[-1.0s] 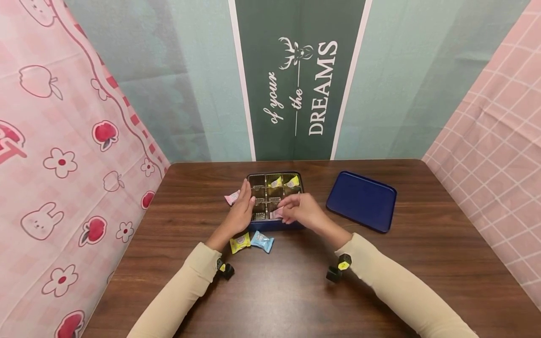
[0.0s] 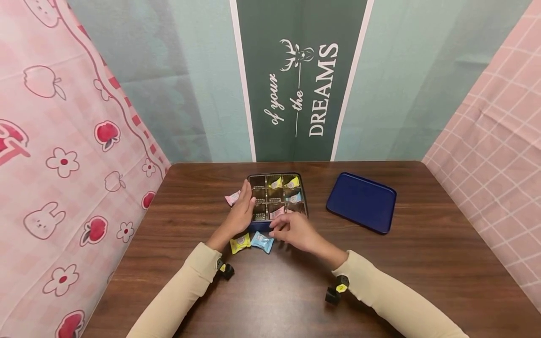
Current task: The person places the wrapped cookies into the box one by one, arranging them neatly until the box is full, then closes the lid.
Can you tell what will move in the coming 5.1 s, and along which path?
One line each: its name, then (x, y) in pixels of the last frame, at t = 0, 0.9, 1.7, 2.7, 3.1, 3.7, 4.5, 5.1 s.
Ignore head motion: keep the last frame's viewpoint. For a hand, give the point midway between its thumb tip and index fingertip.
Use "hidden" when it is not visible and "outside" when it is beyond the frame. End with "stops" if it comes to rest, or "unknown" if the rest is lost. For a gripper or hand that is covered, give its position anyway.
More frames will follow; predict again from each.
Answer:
right hand: (275, 234) (267, 241) (267, 247) (267, 250) (267, 249) (267, 248) (271, 245) (274, 241)

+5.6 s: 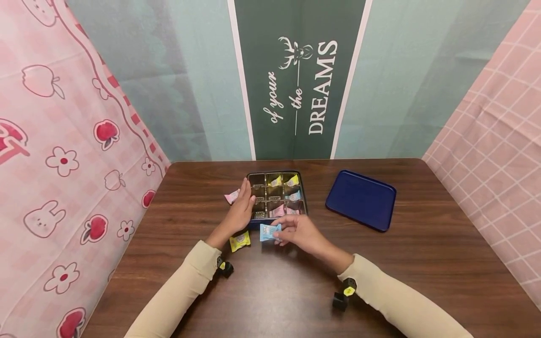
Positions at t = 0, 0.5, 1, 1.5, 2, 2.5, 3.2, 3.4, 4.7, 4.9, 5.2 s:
blue wrapped cookie: (270, 232) (272, 221) (274, 211) (276, 203) (276, 199) (277, 195) (279, 191) (279, 189) (276, 192) stops
right hand: (277, 233) (278, 221) (282, 211) (285, 203) (285, 199) (285, 194) stops

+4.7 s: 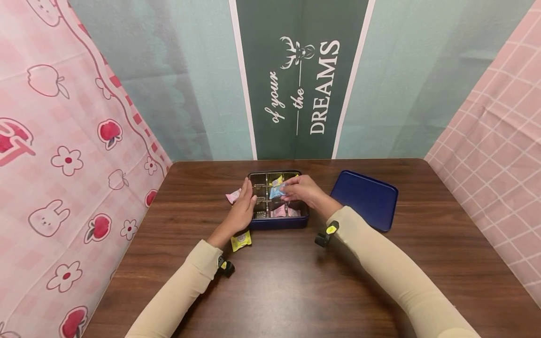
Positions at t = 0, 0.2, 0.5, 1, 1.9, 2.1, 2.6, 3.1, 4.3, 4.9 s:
right hand: (286, 189) (286, 190) (285, 190) (288, 190) (280, 202) (277, 208) (288, 197) (296, 187) stops

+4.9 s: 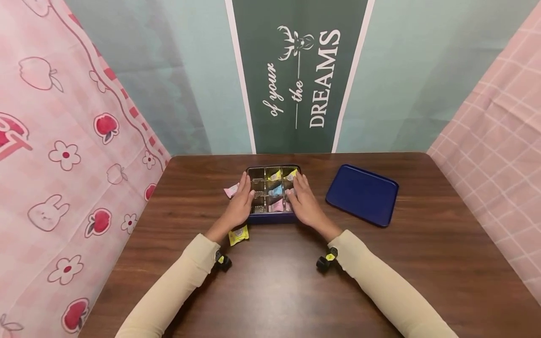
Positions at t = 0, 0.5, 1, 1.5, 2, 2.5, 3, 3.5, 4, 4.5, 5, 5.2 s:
left hand: (256, 184) (257, 184) (249, 182) (236, 188) (234, 201) (236, 214) (240, 228) (243, 235) (241, 237) (240, 234) stops

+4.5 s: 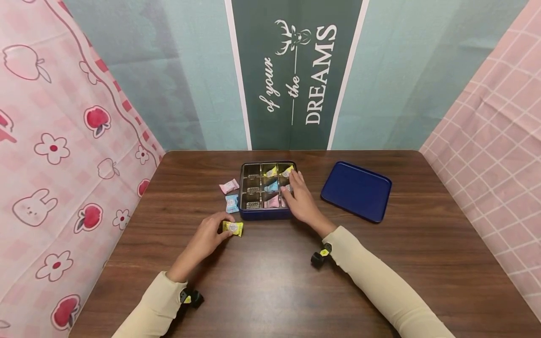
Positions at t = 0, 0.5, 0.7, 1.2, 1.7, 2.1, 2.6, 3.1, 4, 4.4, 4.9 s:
yellow wrapped cookie: (232, 228) (236, 227) (237, 227) (237, 229) (237, 222) (244, 234) (258, 248) stops
left hand: (236, 230) (238, 226) (238, 228) (241, 230) (240, 222) (235, 215) (240, 221) (254, 235) (261, 245) (261, 248) (260, 249)

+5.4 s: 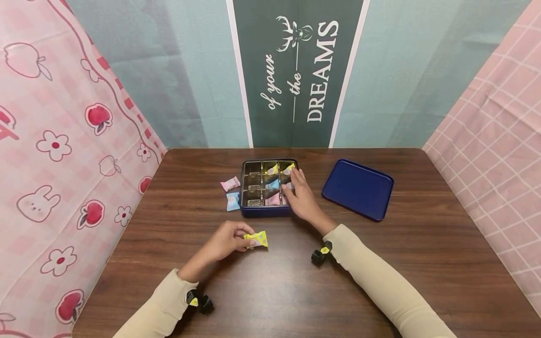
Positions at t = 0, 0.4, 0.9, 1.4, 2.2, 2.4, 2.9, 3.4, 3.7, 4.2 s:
yellow wrapped cookie: (256, 240) (251, 228) (243, 215) (240, 201) (239, 185) (240, 183) (240, 177) (244, 171) (245, 169) (247, 168)
left hand: (259, 243) (254, 231) (244, 216) (240, 204) (239, 184) (239, 181) (239, 176) (243, 170) (243, 167) (246, 165)

